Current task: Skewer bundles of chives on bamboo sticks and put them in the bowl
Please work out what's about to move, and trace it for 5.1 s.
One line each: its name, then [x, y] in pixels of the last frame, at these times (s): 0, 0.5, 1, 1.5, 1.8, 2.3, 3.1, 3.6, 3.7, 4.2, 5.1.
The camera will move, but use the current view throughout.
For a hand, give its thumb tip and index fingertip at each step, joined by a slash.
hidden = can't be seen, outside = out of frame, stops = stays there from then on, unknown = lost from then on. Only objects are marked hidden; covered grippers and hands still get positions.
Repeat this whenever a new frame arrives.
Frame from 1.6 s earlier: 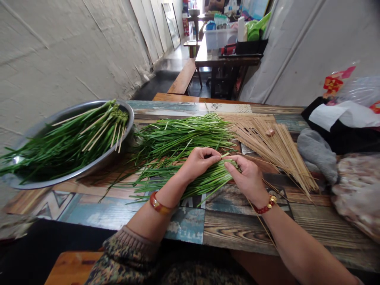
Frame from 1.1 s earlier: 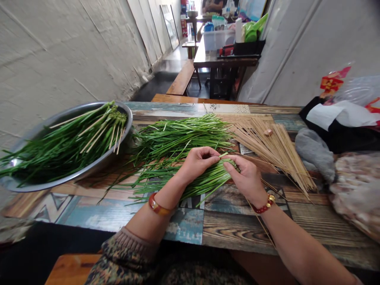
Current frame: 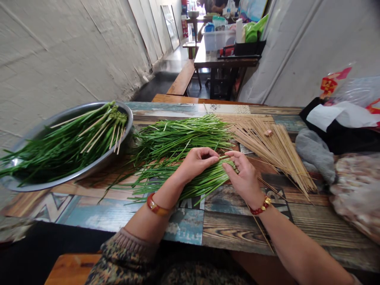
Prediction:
bunch of green chives: [202, 183] [202, 183] [207, 179] [195, 168] [193, 170] [204, 176] [205, 176] [210, 181] [209, 181] [205, 177] [209, 181]
bamboo skewer: [248, 207] [248, 206] [251, 208] [235, 164] [238, 164] [244, 162] stops
left hand: [221, 159]/[220, 161] [221, 161]/[220, 164] [221, 162]/[223, 159] [209, 147]/[206, 147] [217, 151]/[218, 147] [229, 154]/[224, 158] [231, 148]/[222, 156] [237, 154]/[224, 161] [238, 157]/[228, 159] [234, 150]/[226, 150] [239, 159]/[230, 159]
right hand: [225, 164]/[226, 155] [225, 164]/[227, 158] [234, 156]/[228, 150] [228, 162]/[223, 160] [231, 160]/[226, 161] [238, 158]/[233, 163] [238, 158]/[233, 162] [241, 160]/[235, 164] [240, 159]/[234, 162] [236, 158]/[229, 160] [237, 161]/[233, 168]

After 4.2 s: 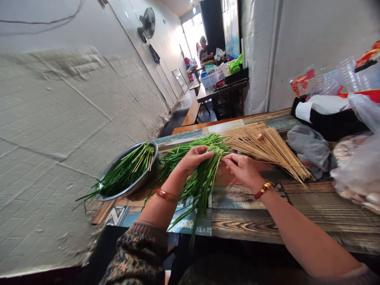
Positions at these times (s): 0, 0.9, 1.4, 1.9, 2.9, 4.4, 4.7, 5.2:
bunch of green chives: [203, 176] [207, 179] [207, 175] [203, 171] [207, 166] [205, 186] [205, 185] [206, 183]
bamboo skewer: [232, 162] [233, 163] [234, 162] [241, 162] [239, 184] [237, 197] [236, 197] [234, 192]
left hand: [215, 153]/[215, 155] [220, 158]/[220, 161] [215, 152]/[213, 159] [209, 160]/[210, 157] [221, 172]/[219, 150] [211, 163]/[212, 165] [213, 162]/[214, 163] [216, 162]/[218, 162]
right hand: [224, 160]/[222, 163] [226, 162]/[225, 168] [225, 161]/[224, 165] [228, 155]/[229, 158] [223, 159]/[225, 159] [220, 166]/[221, 171] [220, 166]/[218, 167] [220, 165]/[216, 163]

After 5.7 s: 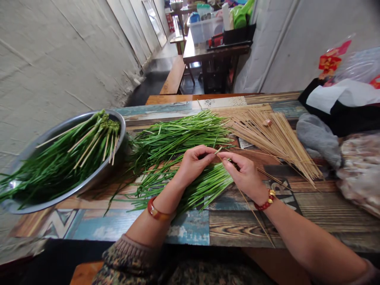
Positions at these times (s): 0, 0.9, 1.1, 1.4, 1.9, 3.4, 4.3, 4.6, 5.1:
left hand: [217, 156]/[219, 155] [216, 156]/[220, 155] [216, 156]/[219, 156] [218, 157]/[220, 157] [217, 155]/[218, 157] [215, 156]/[217, 160] [216, 162]/[220, 164] [209, 158]/[213, 160] [195, 153]/[196, 152]
right hand: [225, 162]/[217, 156] [225, 161]/[221, 149] [225, 162]/[221, 146] [225, 162]/[220, 147] [225, 162]/[219, 146] [224, 162]/[220, 150] [223, 162]/[222, 155] [222, 162]/[223, 162] [222, 162]/[222, 161]

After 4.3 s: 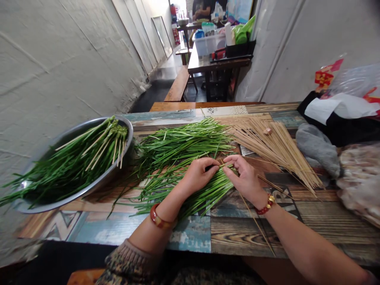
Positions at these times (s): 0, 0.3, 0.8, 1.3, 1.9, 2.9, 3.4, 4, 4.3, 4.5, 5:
bunch of green chives: [205, 192] [204, 193] [202, 191] [205, 192] [206, 192] [207, 193] [207, 192] [206, 192] [206, 192] [207, 192] [197, 179]
bamboo skewer: [248, 208] [249, 208] [250, 210] [248, 207] [247, 206] [248, 206] [249, 205] [248, 207] [247, 205] [247, 203] [243, 175]
left hand: [219, 167]/[222, 169] [212, 164]/[216, 166] [199, 158]/[199, 158] [214, 161]/[216, 161] [217, 162]/[219, 162] [216, 162]/[219, 163] [216, 163]/[218, 164] [217, 163]/[220, 165] [221, 166]/[223, 170] [222, 168]/[224, 169] [206, 152]/[205, 155]
right hand: [225, 168]/[225, 162] [225, 168]/[225, 168] [224, 168]/[224, 167] [225, 167]/[222, 164] [226, 168]/[220, 162] [225, 168]/[219, 163] [226, 167]/[225, 152] [226, 167]/[224, 157] [225, 166]/[226, 162] [228, 164]/[225, 160] [226, 166]/[221, 164]

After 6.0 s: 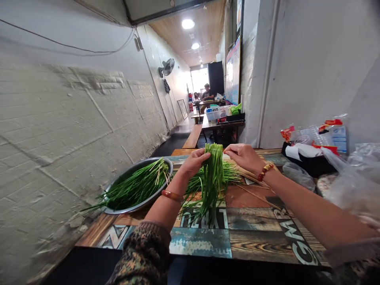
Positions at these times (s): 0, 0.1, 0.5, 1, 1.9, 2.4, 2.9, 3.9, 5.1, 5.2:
bunch of green chives: [213, 174] [213, 172] [201, 168] [200, 175] [220, 169] [210, 205] [215, 201] [223, 199] stops
bamboo skewer: [235, 156] [234, 152] [220, 146] [216, 150] [252, 159] [248, 222] [249, 222] [251, 216] [250, 214] [250, 213]
left hand: [211, 154]/[215, 151] [207, 153]/[212, 146] [199, 147]/[205, 148] [197, 150]/[203, 153] [214, 176]/[220, 170] [205, 189]/[206, 191] [205, 184]/[205, 186] [229, 177]/[228, 179] [229, 181]/[230, 183] [229, 181]/[229, 183]
right hand: [226, 151]/[224, 154] [225, 149]/[223, 153] [213, 145]/[213, 149] [211, 150]/[210, 154] [236, 147]/[237, 148] [229, 191]/[229, 191] [230, 187]/[229, 191] [235, 185]/[231, 184] stops

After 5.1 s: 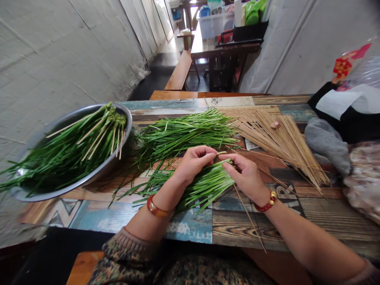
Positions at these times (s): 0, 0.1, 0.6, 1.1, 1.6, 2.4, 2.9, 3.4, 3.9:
bunch of green chives: [206, 184] [206, 184] [206, 184] [206, 185] [206, 185] [206, 186] [206, 185] [199, 177] [199, 178]
bamboo skewer: [244, 206] [244, 205] [245, 206] [245, 206] [244, 205] [243, 206] [244, 205] [241, 188] [241, 188]
left hand: [218, 155]/[219, 157] [218, 155]/[219, 157] [218, 155]/[218, 157] [218, 157]/[219, 158] [218, 156]/[217, 159] [221, 159]/[219, 163] [222, 160]/[221, 162] [212, 150]/[209, 154] [212, 154]/[211, 157]
right hand: [224, 164]/[219, 159] [224, 164]/[218, 158] [224, 164]/[217, 158] [224, 164]/[219, 158] [224, 164]/[222, 152] [223, 164]/[222, 157] [223, 163]/[223, 152] [220, 167]/[222, 175] [219, 168]/[223, 178]

